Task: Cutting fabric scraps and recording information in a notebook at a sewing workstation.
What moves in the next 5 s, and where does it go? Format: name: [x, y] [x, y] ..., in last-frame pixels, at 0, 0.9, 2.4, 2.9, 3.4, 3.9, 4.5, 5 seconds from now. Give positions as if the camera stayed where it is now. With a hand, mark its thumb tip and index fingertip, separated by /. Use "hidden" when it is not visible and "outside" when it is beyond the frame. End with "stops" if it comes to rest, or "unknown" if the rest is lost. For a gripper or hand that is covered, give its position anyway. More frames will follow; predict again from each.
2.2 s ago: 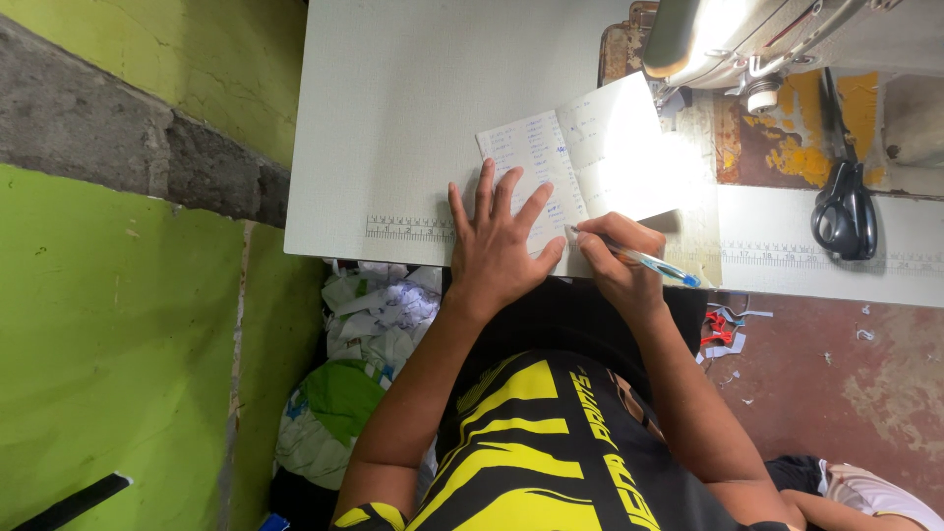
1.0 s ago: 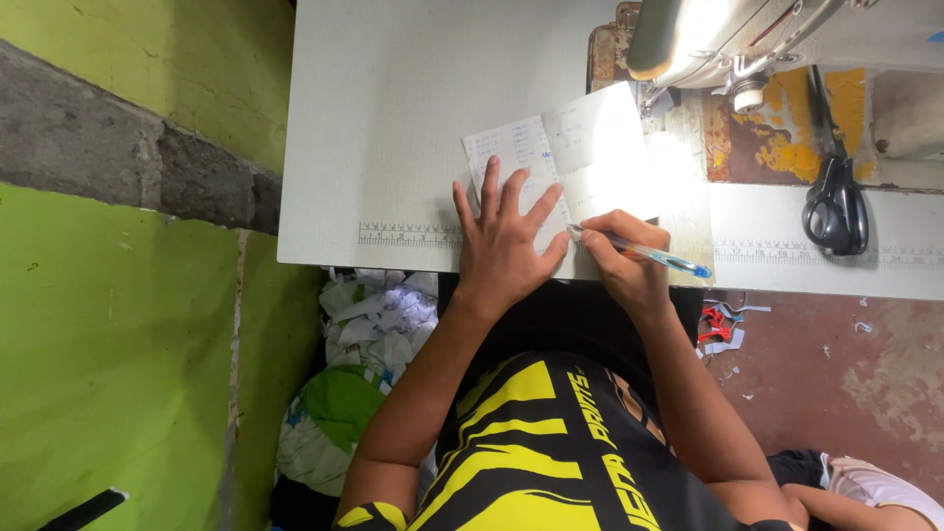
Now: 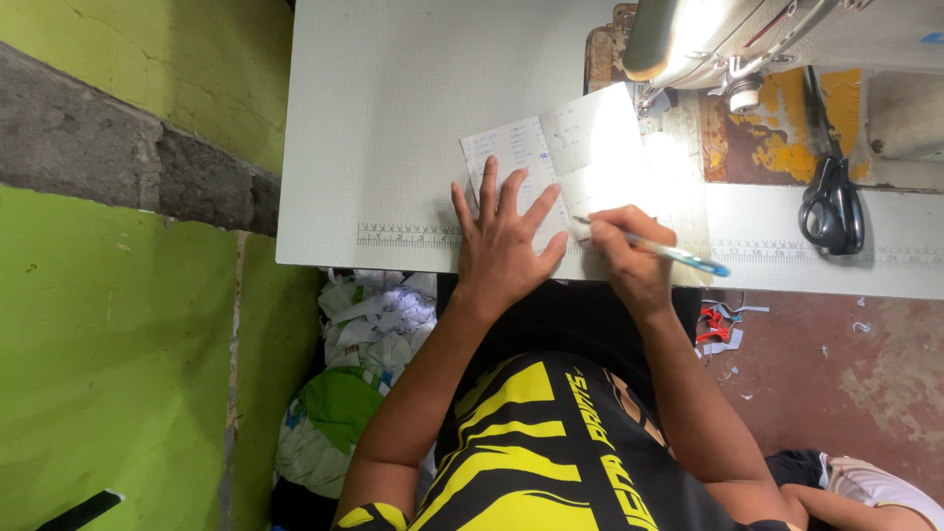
blue and clear ballpoint pen: [653, 246] [621, 256] [616, 222] [658, 237] [653, 243] [644, 243] [638, 246] [636, 248]
small open notebook: [556, 171] [547, 143] [546, 138] [545, 141] [552, 148] stops
left hand: [563, 236]/[555, 191] [501, 234]/[482, 187] [505, 238]/[485, 187] stops
right hand: [597, 221]/[592, 218] [558, 240]/[562, 226] [549, 213]/[544, 212] [597, 216]/[598, 202] [593, 224]/[596, 209] [581, 227]/[587, 213] [579, 235]/[581, 219] [580, 233]/[581, 219]

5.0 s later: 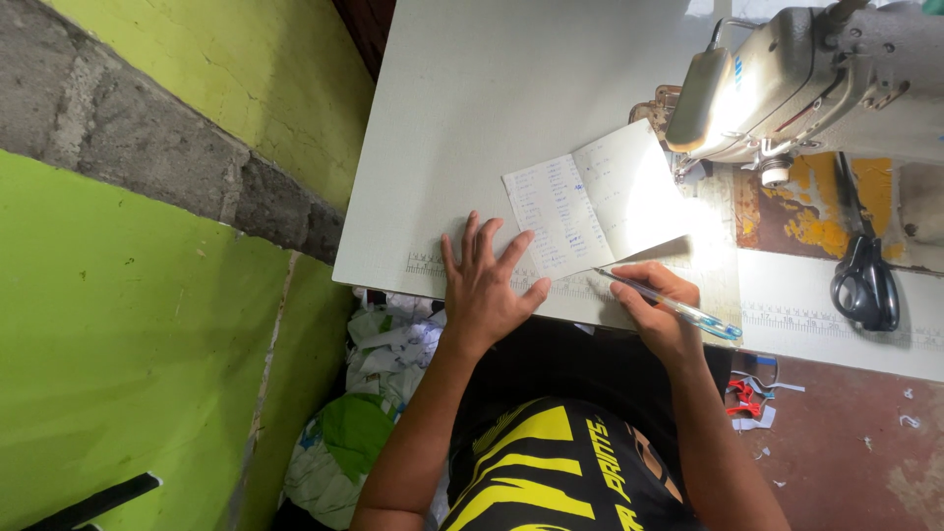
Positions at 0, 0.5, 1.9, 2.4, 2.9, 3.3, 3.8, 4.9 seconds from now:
blue and clear ballpoint pen: [668, 302] [669, 302] [668, 302] [668, 304] [648, 306] [623, 298] stops
right hand: [614, 283]/[616, 270] [614, 281]/[616, 269] [613, 282]/[615, 268] [613, 284]/[615, 270] [590, 286]/[592, 277] [569, 281]/[568, 277] stops

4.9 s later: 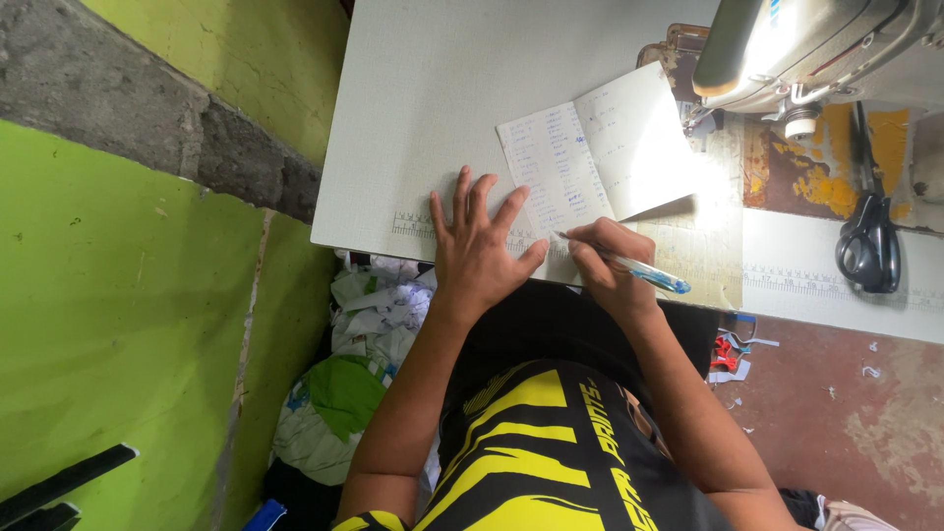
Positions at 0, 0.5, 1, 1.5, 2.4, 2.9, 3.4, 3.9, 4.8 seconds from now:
blue and clear ballpoint pen: [625, 263] [623, 263] [620, 263] [633, 262] [687, 270] [660, 261] stops
left hand: [546, 246]/[523, 191] [546, 245]/[523, 192] [545, 246]/[524, 192] [545, 246]/[524, 193] [535, 253]/[533, 187] [583, 242]/[578, 193] [573, 243]/[578, 193] stops
right hand: [571, 239]/[569, 238] [570, 239]/[569, 238] [570, 239]/[569, 237] [582, 236]/[577, 233] [631, 236]/[638, 222] [597, 239]/[596, 233] stops

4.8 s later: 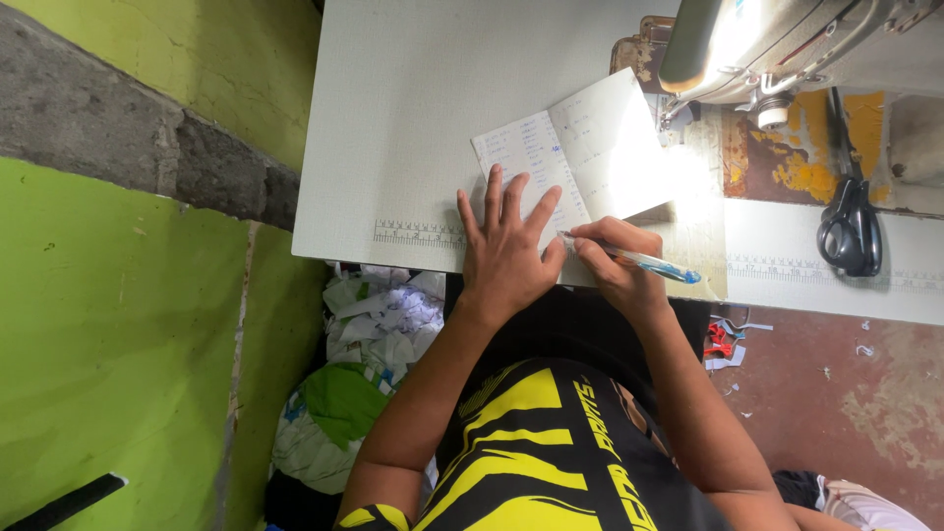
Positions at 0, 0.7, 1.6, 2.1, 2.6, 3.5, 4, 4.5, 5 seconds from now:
blue and clear ballpoint pen: [634, 257] [634, 256] [644, 257] [645, 256] [677, 257] [657, 253] stops
right hand: [575, 235]/[572, 232] [578, 234]/[574, 233] [589, 232]/[583, 229] [593, 231]/[587, 228] [623, 222]/[617, 217] [593, 228]/[596, 224] stops

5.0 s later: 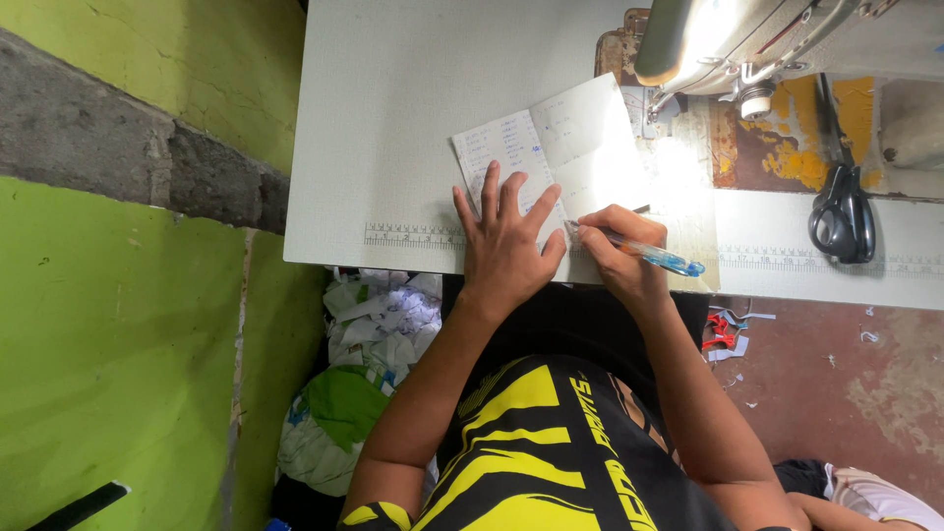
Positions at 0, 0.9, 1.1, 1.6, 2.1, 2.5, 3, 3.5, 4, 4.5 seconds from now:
blue and clear ballpoint pen: [640, 248] [686, 243] [699, 257] [708, 247] [699, 239] [697, 243] stops
left hand: [555, 234]/[556, 189] [553, 233]/[557, 188] [528, 239]/[532, 199] [481, 301]/[454, 282] [484, 275]/[466, 264] [490, 297]/[482, 280] [512, 273]/[512, 289] [541, 297]/[531, 302] stops
right hand: [579, 224]/[580, 225] [636, 205]/[633, 196] [664, 201]/[660, 187] [698, 214]/[715, 183] [673, 216]/[694, 184] [671, 213]/[687, 192] stops

